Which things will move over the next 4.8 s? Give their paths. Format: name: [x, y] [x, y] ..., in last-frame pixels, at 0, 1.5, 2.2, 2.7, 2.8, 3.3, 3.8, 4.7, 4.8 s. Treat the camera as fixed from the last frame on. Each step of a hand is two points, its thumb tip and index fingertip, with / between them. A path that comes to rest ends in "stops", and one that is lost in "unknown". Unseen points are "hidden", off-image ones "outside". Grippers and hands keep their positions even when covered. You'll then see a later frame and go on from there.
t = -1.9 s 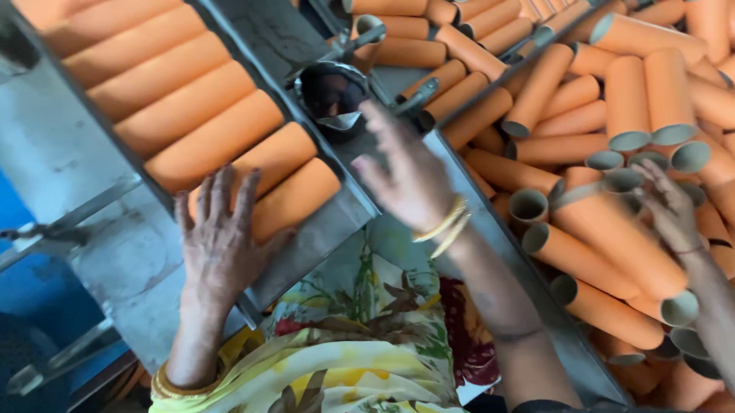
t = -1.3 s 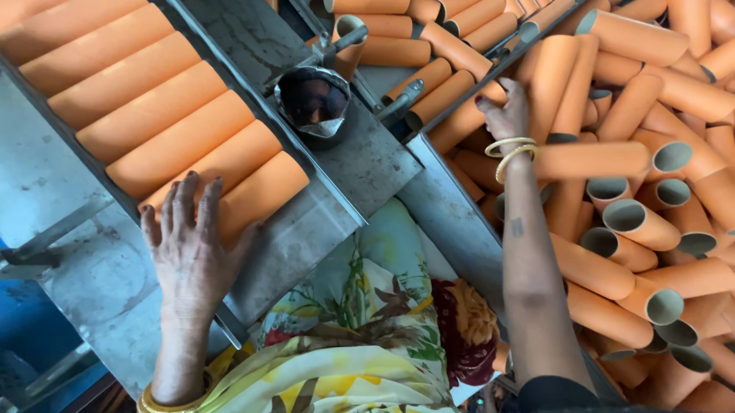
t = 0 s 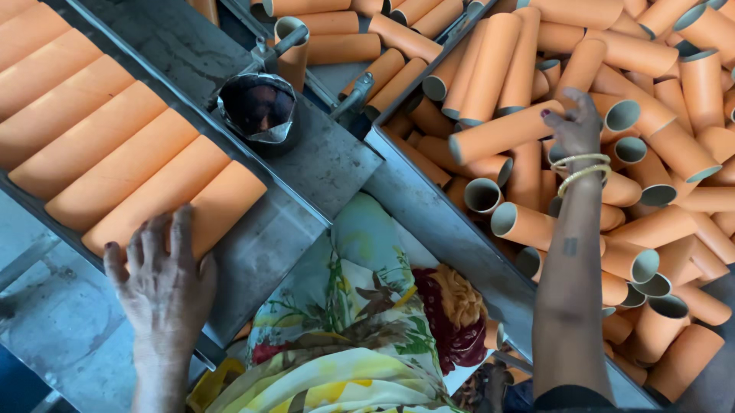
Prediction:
orange cardboard tube: [220, 211] [226, 212] [208, 205] [140, 179] stops
orange cardboard tube: [158, 195] [169, 183] [107, 177] stops
orange cardboard tube: [490, 69] [483, 75] [507, 77] [311, 195] [245, 228] [180, 227] [178, 214] [179, 184] [179, 184]
orange cardboard tube: [519, 63] [511, 77] [525, 107] [353, 224] [298, 253] [244, 235] [241, 224] [208, 209] [208, 209]
orange cardboard tube: hidden [444, 98] [444, 98] [444, 98] [444, 98] [444, 98] [451, 109] [295, 230] [258, 227]
left hand: [210, 256]/[182, 205] [227, 254]/[190, 225] [225, 252]/[189, 222] [217, 271]/[167, 232] [224, 272]/[170, 230] [250, 269]/[199, 218] [242, 262]/[203, 220] [282, 274]/[266, 205] [257, 266]/[232, 203]
right hand: [542, 115]/[563, 93] [493, 30]/[515, 2] [542, 82]/[560, 74] [399, 182]/[397, 169] [341, 196]/[332, 183] [264, 219]/[253, 163] [465, 100]/[494, 68] [447, 227]/[458, 187] [484, 216]/[495, 178]

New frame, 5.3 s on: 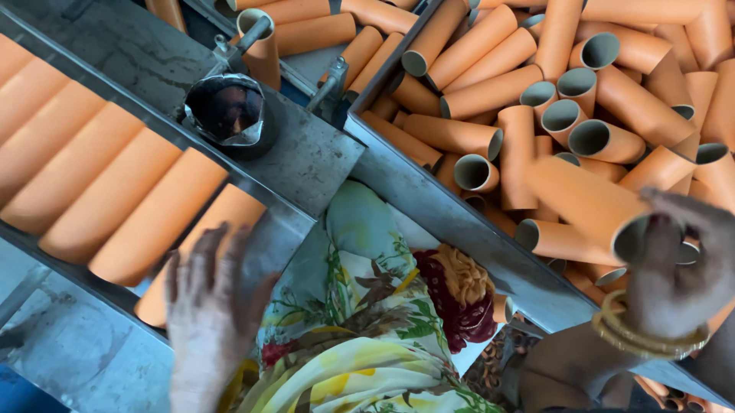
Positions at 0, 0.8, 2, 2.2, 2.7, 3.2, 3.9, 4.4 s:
orange cardboard tube: [202, 255] [181, 243] hidden hidden hidden hidden hidden hidden
orange cardboard tube: [597, 209] [250, 256] [135, 249] stops
orange cardboard tube: hidden [516, 142] [244, 268] [229, 260] [220, 251] [190, 235] [191, 236] [103, 191]
orange cardboard tube: hidden [474, 176] [316, 283] [291, 271] [314, 258] [243, 251] [243, 258] [181, 238]
orange cardboard tube: hidden hidden [372, 121] [372, 121] [372, 121] [372, 121] [428, 91] [455, 94]
orange cardboard tube: hidden hidden [442, 135] [442, 135] [442, 135] [442, 135] [454, 120] [463, 130]
left hand: [279, 279]/[241, 227] [244, 307]/[204, 251] [183, 347]/[127, 305] [226, 306]/[175, 268] [221, 290]/[175, 258] [240, 289]/[201, 257] [242, 291]/[204, 261] [226, 286]/[184, 258]
right hand: [652, 220]/[652, 205] [482, 182]/[499, 131] [361, 234]/[334, 238] [310, 228]/[295, 219] [347, 225]/[337, 212] [338, 166]/[332, 153] [450, 77]/[469, 50] [506, 112]/[517, 106]

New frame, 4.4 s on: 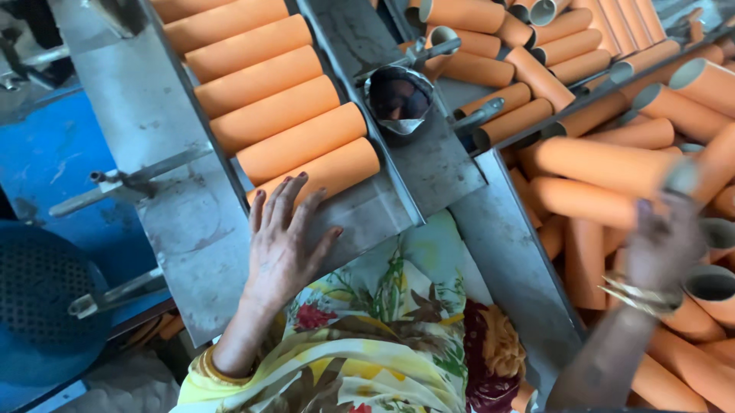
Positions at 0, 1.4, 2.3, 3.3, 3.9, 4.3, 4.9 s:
orange cardboard tube: [316, 176] [301, 144] [301, 144] [301, 144] [301, 144] hidden hidden
orange cardboard tube: [611, 168] [318, 180] [346, 173] [324, 178] [325, 176] [298, 146] [298, 146]
orange cardboard tube: [591, 203] [355, 217] [365, 209] [354, 207] [354, 208] [314, 181] [314, 181]
orange cardboard tube: [585, 264] [585, 264] [593, 199] [557, 237] stops
orange cardboard tube: hidden hidden hidden [648, 224] [720, 261] [485, 257] [348, 215]
orange cardboard tube: hidden hidden hidden hidden hidden [512, 346] [463, 275]
orange cardboard tube: hidden hidden hidden hidden [722, 216] [486, 300] [472, 320]
left hand: [335, 232]/[320, 192] [352, 262]/[331, 198] [349, 247]/[339, 192] [336, 239]/[335, 191] [341, 236]/[334, 196] [416, 334]/[419, 257] [345, 243]/[345, 190]
right hand: [637, 206]/[651, 205] [401, 224]/[399, 196] [569, 208]/[622, 173] [660, 235]/[670, 224] [694, 252]/[699, 241] [556, 327]/[555, 313] [510, 331]/[512, 302]

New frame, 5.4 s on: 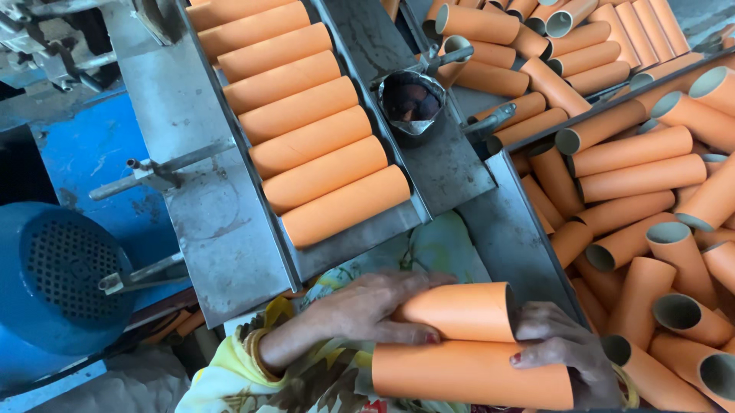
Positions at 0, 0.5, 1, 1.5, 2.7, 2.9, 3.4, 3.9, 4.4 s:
orange cardboard tube: [448, 312] [353, 214] [339, 196] [339, 196] [339, 196] [339, 196] [339, 196] [339, 196] hidden
orange cardboard tube: [471, 374] [493, 317] [464, 326] [370, 237] [292, 149] stops
orange cardboard tube: [639, 302] [639, 302] [639, 302] [640, 299] [474, 321] [432, 277] [333, 188] stops
orange cardboard tube: hidden hidden hidden hidden hidden [718, 252] [673, 249] [690, 252] [588, 276]
orange cardboard tube: hidden hidden hidden hidden hidden hidden hidden [641, 310] [571, 362]
left hand: [431, 343]/[448, 272] [366, 241]/[357, 189] [436, 349]/[455, 277] [366, 268]/[366, 212] [428, 335]/[452, 283] [387, 304]/[403, 244] [347, 244]/[342, 200] [353, 242]/[346, 201] [427, 304]/[447, 265]
right hand: [533, 403]/[525, 354] [522, 338]/[533, 315] [507, 317]/[508, 306] [637, 277]/[663, 252] [538, 331]/[523, 315] [541, 288]/[551, 268] [624, 260]/[657, 242] [637, 270]/[685, 261] [560, 376]/[589, 337]

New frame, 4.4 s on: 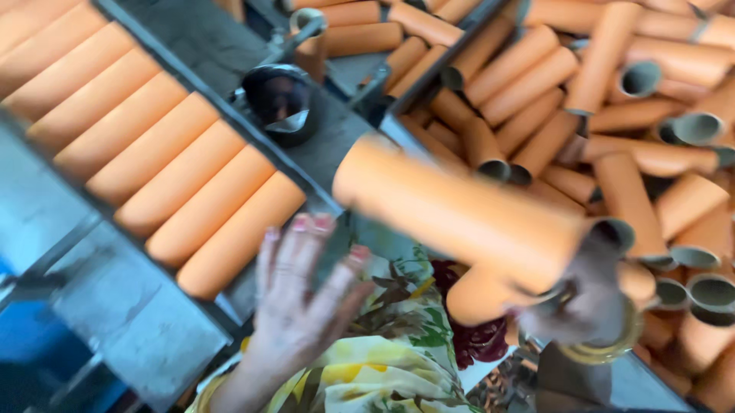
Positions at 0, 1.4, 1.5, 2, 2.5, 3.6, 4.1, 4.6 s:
orange cardboard tube: [459, 215] [130, 246] [130, 246] [130, 246] [130, 246] [130, 246] hidden hidden
orange cardboard tube: [494, 293] [245, 262] [236, 255] [227, 240] [184, 199] stops
orange cardboard tube: hidden [471, 149] [475, 148] [491, 155] [349, 284] [233, 232] [186, 182] [186, 182]
orange cardboard tube: hidden hidden hidden hidden hidden [511, 191] [491, 145] [301, 232]
left hand: [362, 286]/[357, 245] [297, 276]/[274, 219] [288, 269]/[264, 217] [290, 260]/[267, 217] [367, 290]/[365, 237] [287, 261]/[261, 218] [353, 289]/[336, 233] [299, 273]/[266, 217]
right hand: [502, 303]/[514, 257] [475, 172]/[487, 132] [491, 175]/[498, 136] [528, 154]/[518, 137] [440, 239]/[420, 229] [489, 172]/[488, 150] [494, 203]/[532, 119] [437, 124]/[431, 104]

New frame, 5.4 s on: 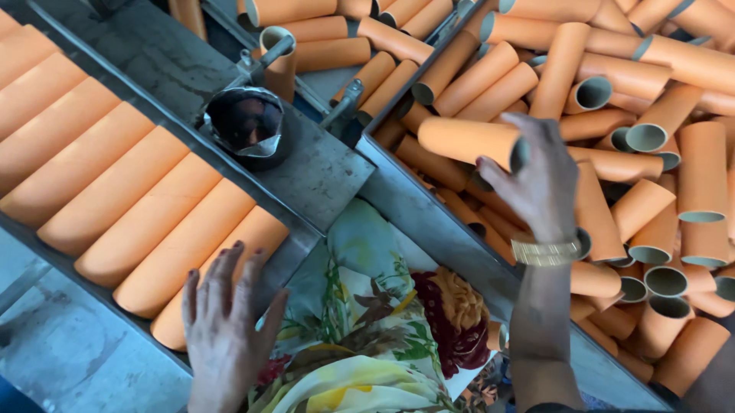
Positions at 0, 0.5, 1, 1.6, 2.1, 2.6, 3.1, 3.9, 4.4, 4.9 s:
orange cardboard tube: [184, 247] [184, 247] [213, 259] hidden hidden hidden hidden hidden hidden hidden
orange cardboard tube: [471, 141] [328, 272] [261, 280] [245, 258] [181, 247] [181, 243] [102, 200] [102, 200] [102, 200] hidden
orange cardboard tube: [475, 80] [475, 80] [489, 92] [537, 92] [251, 270] [218, 269] [160, 268] [100, 249] stops
orange cardboard tube: [496, 95] [496, 95] [502, 118] [525, 136] [298, 309] [296, 298] [290, 284] [235, 269] [226, 264] [216, 252]
left hand: [285, 294]/[257, 251] [312, 314]/[298, 252] [264, 304]/[233, 269] [253, 289]/[216, 259] [257, 301]/[209, 263] [239, 286]/[198, 254] [224, 282]/[179, 253] [224, 283]/[174, 255] [241, 288]/[185, 254] [229, 291]/[180, 259]
right hand: [479, 167]/[503, 123] [444, 152]/[447, 131] [514, 84]/[533, 56] [569, 133]/[594, 114] [336, 246]/[329, 234] [342, 247]/[326, 209] [339, 230]/[323, 221] [287, 222]/[273, 210] [266, 220]/[257, 198] [278, 216]/[271, 184]

